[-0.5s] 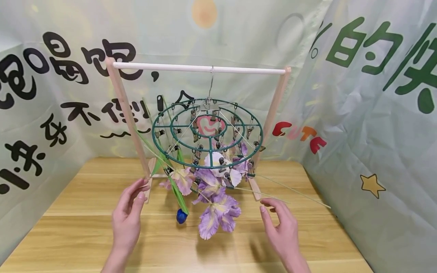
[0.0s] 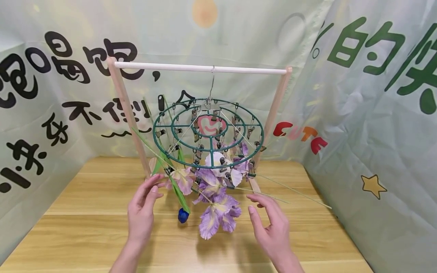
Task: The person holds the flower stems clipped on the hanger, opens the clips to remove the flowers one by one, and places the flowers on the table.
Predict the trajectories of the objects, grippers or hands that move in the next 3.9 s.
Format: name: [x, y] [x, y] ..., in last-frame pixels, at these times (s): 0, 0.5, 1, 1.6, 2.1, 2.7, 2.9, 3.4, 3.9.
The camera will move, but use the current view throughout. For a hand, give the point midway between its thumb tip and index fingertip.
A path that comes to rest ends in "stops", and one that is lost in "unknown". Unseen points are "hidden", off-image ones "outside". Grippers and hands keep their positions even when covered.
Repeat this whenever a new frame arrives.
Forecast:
purple iris flower: [218, 212] [218, 212] [218, 212] [204, 217] [198, 215] [194, 213] [195, 214] stops
left hand: [160, 182] [176, 179] [183, 176] [185, 176] stops
right hand: [254, 202] [232, 195] [217, 188] [202, 184] [197, 184] [200, 184] stops

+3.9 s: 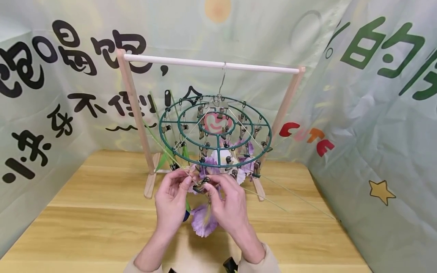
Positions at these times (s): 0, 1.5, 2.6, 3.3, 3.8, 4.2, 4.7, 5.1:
purple iris flower: [203, 218] [203, 219] [198, 225] [170, 229] [140, 231] [118, 234] [103, 230] [99, 229]
left hand: [192, 177] [190, 178] [148, 174] [135, 169] [130, 171] [129, 176] [122, 177] [116, 180]
right hand: [209, 182] [214, 181] [223, 172] [222, 173] stops

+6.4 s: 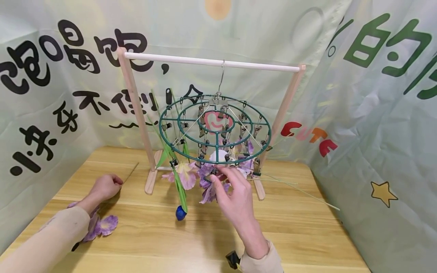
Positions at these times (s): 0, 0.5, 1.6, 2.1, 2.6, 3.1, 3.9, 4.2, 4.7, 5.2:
purple iris flower: [100, 224] [75, 217] stops
blue tulip: [180, 188] [180, 188] [180, 188] [180, 188] [180, 188] [180, 188] [165, 166] [166, 168] [167, 172] [167, 172]
left hand: [121, 186] [122, 182] [140, 151] [152, 149] [162, 150] stops
right hand: [216, 173] [215, 173] [213, 174] [197, 177] [181, 175] [176, 163] [177, 164] stops

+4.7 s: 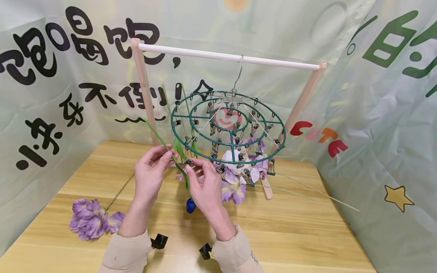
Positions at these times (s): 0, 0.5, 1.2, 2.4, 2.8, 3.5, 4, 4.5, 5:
blue tulip: [182, 171] [182, 171] [183, 176] [171, 183] [152, 189] [138, 192] [136, 194] [136, 198] [133, 203]
left hand: [174, 150] [174, 151] [173, 150] [160, 152] [149, 150] [146, 154] [148, 163] [148, 173] [149, 177]

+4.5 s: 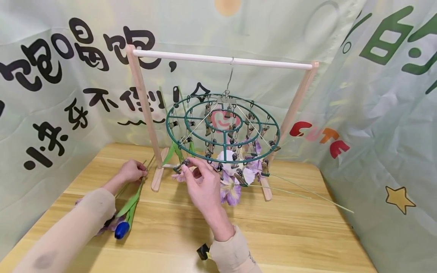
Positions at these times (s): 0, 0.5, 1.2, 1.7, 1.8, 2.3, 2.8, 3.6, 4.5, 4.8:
blue tulip: [135, 197] [132, 202] [131, 203] stops
left hand: [148, 174] [149, 178] [149, 178] [149, 167] [151, 163] [159, 142] [170, 130] [179, 139] [186, 147] [187, 148]
right hand: [187, 164] [187, 163] [186, 163] [187, 163] [187, 163] [187, 163] [191, 162] [200, 156] [215, 151] [214, 153]

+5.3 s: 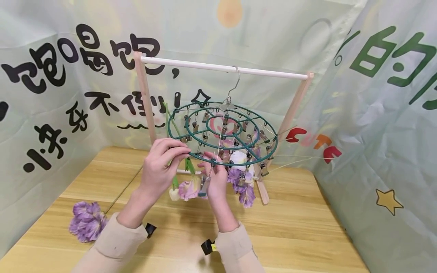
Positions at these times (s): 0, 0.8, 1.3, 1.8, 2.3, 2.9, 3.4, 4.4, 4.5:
pink iris flower: [189, 190] [189, 190] [189, 190] [198, 188] [200, 186] [199, 187] [199, 188] [201, 197] [204, 198]
left hand: [192, 151] [177, 149] [180, 152] [187, 148] [188, 148] [188, 148] [189, 149] [186, 151] [186, 153]

